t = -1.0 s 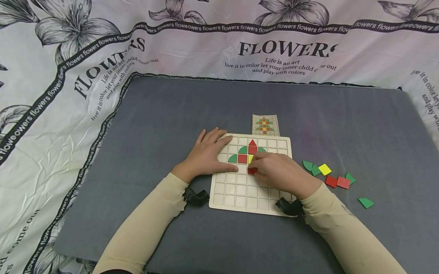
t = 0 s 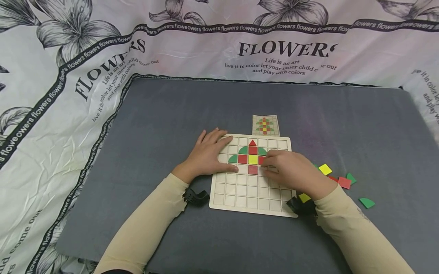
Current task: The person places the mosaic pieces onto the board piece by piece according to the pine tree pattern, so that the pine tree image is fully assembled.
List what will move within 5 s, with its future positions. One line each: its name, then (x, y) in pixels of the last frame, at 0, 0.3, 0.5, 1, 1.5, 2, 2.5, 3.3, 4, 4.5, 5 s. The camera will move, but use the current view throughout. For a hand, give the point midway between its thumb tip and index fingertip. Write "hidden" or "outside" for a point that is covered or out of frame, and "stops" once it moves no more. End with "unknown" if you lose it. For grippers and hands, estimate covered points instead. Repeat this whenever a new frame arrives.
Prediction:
green quarter-circle tile: (308, 165) (308, 165) (308, 165) (308, 165) (308, 165) (303, 159) (278, 160) (247, 163) (242, 169) stops
right hand: (266, 172) (281, 169) (292, 167) (307, 167) (306, 166) (301, 164) (283, 160) (253, 164) (246, 169) (246, 169) (256, 170)

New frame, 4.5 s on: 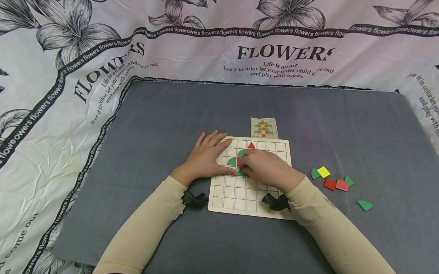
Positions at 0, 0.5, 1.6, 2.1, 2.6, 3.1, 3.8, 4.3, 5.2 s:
green quarter-circle tile: (315, 174) (315, 174) (315, 174) (315, 174) (313, 172) (299, 172) (277, 166) (263, 173) (260, 173)
right hand: (245, 171) (255, 172) (296, 173) (310, 173) (311, 174) (302, 174) (281, 168) (265, 172) (263, 172)

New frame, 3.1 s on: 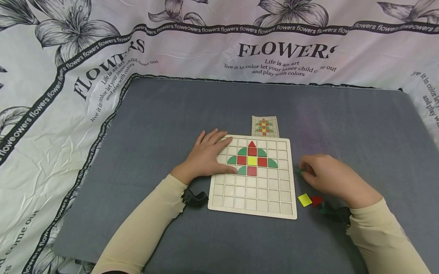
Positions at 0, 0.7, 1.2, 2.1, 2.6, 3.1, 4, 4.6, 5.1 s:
green quarter-circle tile: (300, 171) (277, 165) (263, 172) stops
yellow square tile: (305, 199) (305, 199) (305, 199) (305, 199) (305, 199) (305, 199) (305, 199) (304, 198) (289, 188)
right hand: (303, 173) (281, 167) (266, 171) (264, 171) (270, 174) (283, 175) (307, 200) (310, 200) (293, 190)

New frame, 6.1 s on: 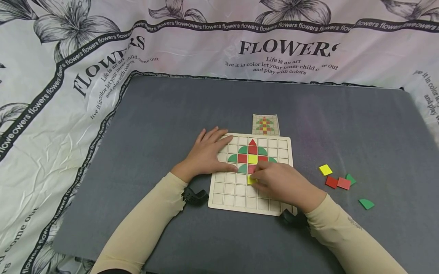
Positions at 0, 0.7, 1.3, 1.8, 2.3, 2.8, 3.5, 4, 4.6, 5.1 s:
red square tile: (317, 199) (317, 199) (317, 199) (317, 200) (315, 197) (305, 189) (264, 176) (244, 175) (241, 179) (241, 179)
right hand: (257, 185) (266, 182) (298, 182) (313, 194) (314, 197) (306, 188) (268, 174) (248, 173) (243, 175) (247, 176)

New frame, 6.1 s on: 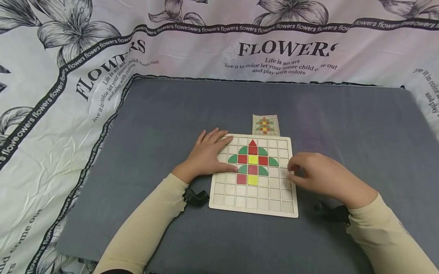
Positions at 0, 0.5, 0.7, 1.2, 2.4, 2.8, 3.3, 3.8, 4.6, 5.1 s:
red square tile: (333, 181) (333, 181) (333, 181) (332, 181) (295, 180) (272, 180) (263, 182) stops
right hand: (292, 177) (325, 185) (332, 186) (333, 183) (299, 184) (277, 185) (267, 187) (266, 185) (301, 180) (324, 174)

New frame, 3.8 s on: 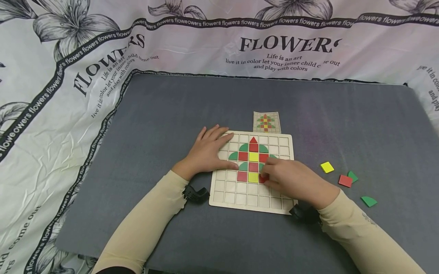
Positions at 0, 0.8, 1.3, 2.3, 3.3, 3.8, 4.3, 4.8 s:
green quarter-circle tile: (353, 176) hidden hidden hidden (352, 176) (351, 176) (351, 176) (331, 176)
right hand: (267, 183) (303, 178) (326, 173) (349, 172) (353, 175) (353, 176) (351, 175) (333, 172)

